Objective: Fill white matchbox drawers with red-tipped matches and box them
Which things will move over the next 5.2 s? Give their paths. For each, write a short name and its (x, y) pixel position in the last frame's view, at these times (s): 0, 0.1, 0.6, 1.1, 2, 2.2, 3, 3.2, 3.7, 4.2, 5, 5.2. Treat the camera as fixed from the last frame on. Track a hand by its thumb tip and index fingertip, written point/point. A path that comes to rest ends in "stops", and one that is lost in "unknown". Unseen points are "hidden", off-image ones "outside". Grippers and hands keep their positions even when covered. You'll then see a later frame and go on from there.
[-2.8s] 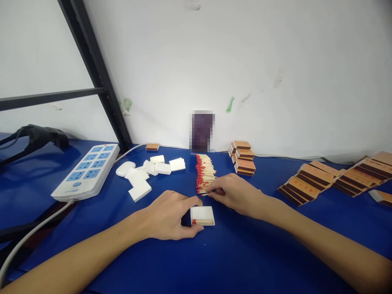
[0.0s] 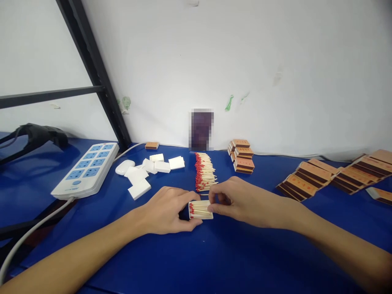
red-tipped match: hidden hidden (207, 194) (206, 195) (207, 194) (209, 195) (210, 195) (206, 206) hidden hidden hidden hidden
left hand: (200, 221)/(199, 207) (200, 221)/(199, 206) (199, 228)/(201, 211) (200, 231)/(201, 202) (198, 216)/(200, 194) (198, 216)/(201, 194) (200, 214)/(205, 196) (197, 203)/(204, 196) (196, 205)/(207, 203) (190, 197)/(190, 200) (198, 211)/(204, 208) (194, 206)/(202, 206)
right hand: (210, 207)/(217, 211) (210, 206)/(219, 210) (215, 190)/(212, 194) (211, 193)/(208, 196) (214, 194)/(216, 199) (218, 197)/(220, 199) (223, 200)/(226, 203) (217, 215)/(220, 219) (218, 199)/(220, 202) (216, 202)/(223, 206) (215, 185)/(213, 188) (210, 189)/(210, 192)

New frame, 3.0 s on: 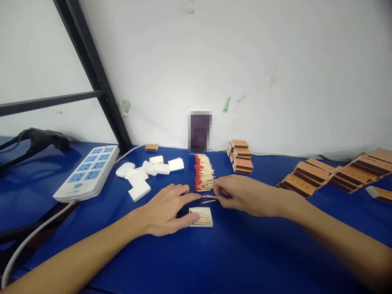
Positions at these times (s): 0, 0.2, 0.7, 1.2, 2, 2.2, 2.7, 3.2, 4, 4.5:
red-tipped match: (209, 196) (205, 206) hidden hidden hidden hidden hidden hidden hidden hidden
small bunch of red-tipped matches: hidden hidden hidden hidden hidden (203, 191) (204, 193) (207, 198) (202, 213) hidden
left hand: (199, 215)/(204, 197) (195, 203)/(203, 197) (194, 206)/(206, 203) (189, 198)/(189, 201) (197, 211)/(202, 208) (193, 206)/(200, 206) (193, 222)/(197, 205) (194, 228)/(195, 210) (194, 230)/(193, 209) (197, 227)/(196, 209)
right hand: (221, 201)/(224, 204) (216, 215)/(219, 219) (216, 199)/(218, 202) (215, 203)/(221, 207) (213, 185)/(212, 188) (209, 190)/(209, 192) (211, 191)/(213, 196) (212, 196)/(215, 200) (205, 212)/(209, 218) (215, 191)/(213, 193)

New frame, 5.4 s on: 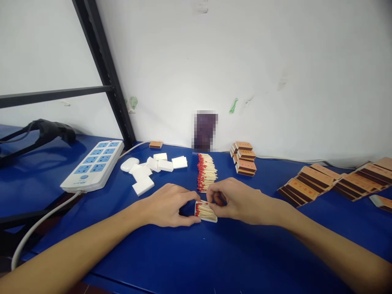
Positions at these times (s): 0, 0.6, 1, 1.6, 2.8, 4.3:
red-tipped match: hidden hidden hidden (213, 192) (209, 200) (203, 210)
right hand: (215, 207)/(217, 210) (206, 213)/(213, 219) (211, 210)/(209, 213) (223, 193)/(220, 194) (208, 194)/(220, 207) (206, 214)/(211, 222)

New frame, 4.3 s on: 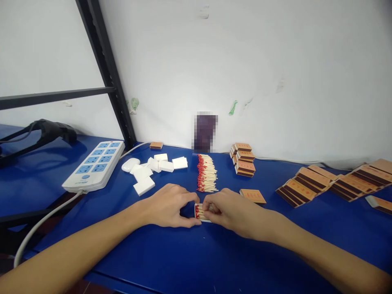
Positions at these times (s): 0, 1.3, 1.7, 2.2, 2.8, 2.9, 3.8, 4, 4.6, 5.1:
small bunch of red-tipped matches: hidden (205, 191) (206, 192) (205, 208) hidden hidden hidden hidden hidden hidden
red-tipped match: hidden hidden hidden hidden (212, 197) (210, 195) (205, 193) (206, 196) (210, 202) (201, 213)
left hand: (201, 225)/(197, 206) (200, 224)/(197, 207) (201, 225)/(197, 207) (201, 222)/(195, 206) (201, 222)/(196, 206) (201, 221)/(196, 206) (199, 229)/(195, 207) (201, 217)/(194, 208) (198, 213)/(193, 211) (197, 227)/(196, 211)
right hand: (206, 214)/(211, 221) (208, 190)/(212, 196) (210, 192)/(212, 197) (210, 211)/(212, 215) (215, 194)/(215, 197) (213, 192)/(214, 197) (210, 191)/(210, 197) (211, 194)/(215, 200) (219, 204)/(221, 207) (211, 219)/(213, 223)

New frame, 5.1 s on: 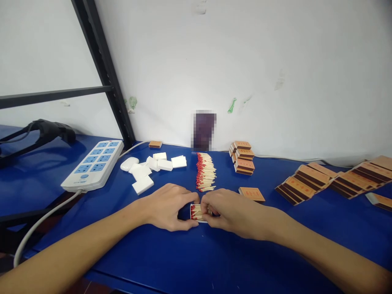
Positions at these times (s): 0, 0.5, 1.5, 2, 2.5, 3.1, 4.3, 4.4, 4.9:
white matchbox drawer: (200, 213) (201, 213) (202, 211) (201, 212) (200, 206) (200, 208) (196, 203) (195, 204) (198, 205)
small bunch of red-tipped matches: hidden hidden hidden (206, 192) (207, 193) (207, 194) (209, 190) (208, 191) (198, 200)
left hand: (196, 226)/(194, 210) (198, 225)/(191, 210) (199, 224)/(193, 208) (198, 226)/(195, 208) (196, 218)/(194, 201) (197, 220)/(194, 202) (193, 210)/(189, 199) (193, 211)/(190, 199) (194, 215)/(192, 200)
right hand: (209, 217)/(211, 221) (200, 215)/(200, 223) (205, 197)/(205, 199) (212, 192)/(216, 197) (212, 204)/(215, 208) (214, 198)/(220, 204) (212, 190)/(212, 190) (212, 190)/(214, 192) (208, 201)/(210, 204)

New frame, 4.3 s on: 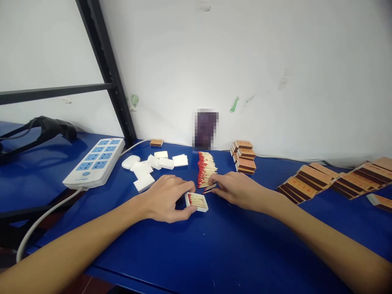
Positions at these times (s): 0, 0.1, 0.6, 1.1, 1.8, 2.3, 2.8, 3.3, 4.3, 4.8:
small bunch of red-tipped matches: (210, 189) (210, 190) (200, 198) hidden hidden hidden hidden hidden hidden hidden
small bunch of red-tipped matches: hidden hidden hidden (208, 188) (206, 189) (207, 190) (207, 192) (206, 192) (211, 198) (203, 203)
left hand: (195, 208)/(191, 198) (195, 210)/(191, 197) (196, 213)/(193, 199) (198, 216)/(195, 200) (198, 214)/(202, 187) (198, 215)/(203, 190) (198, 215)/(202, 194) (199, 216)/(203, 193) (199, 219)/(200, 201) (205, 219)/(203, 202)
right hand: (214, 189)/(214, 189) (213, 188)/(215, 191) (209, 200)/(212, 203) (217, 187)/(217, 189) (212, 189)/(214, 193) (212, 189)/(212, 193) (211, 193)/(213, 195) (208, 192)/(208, 194) (222, 204)/(221, 204) (210, 209)/(212, 213)

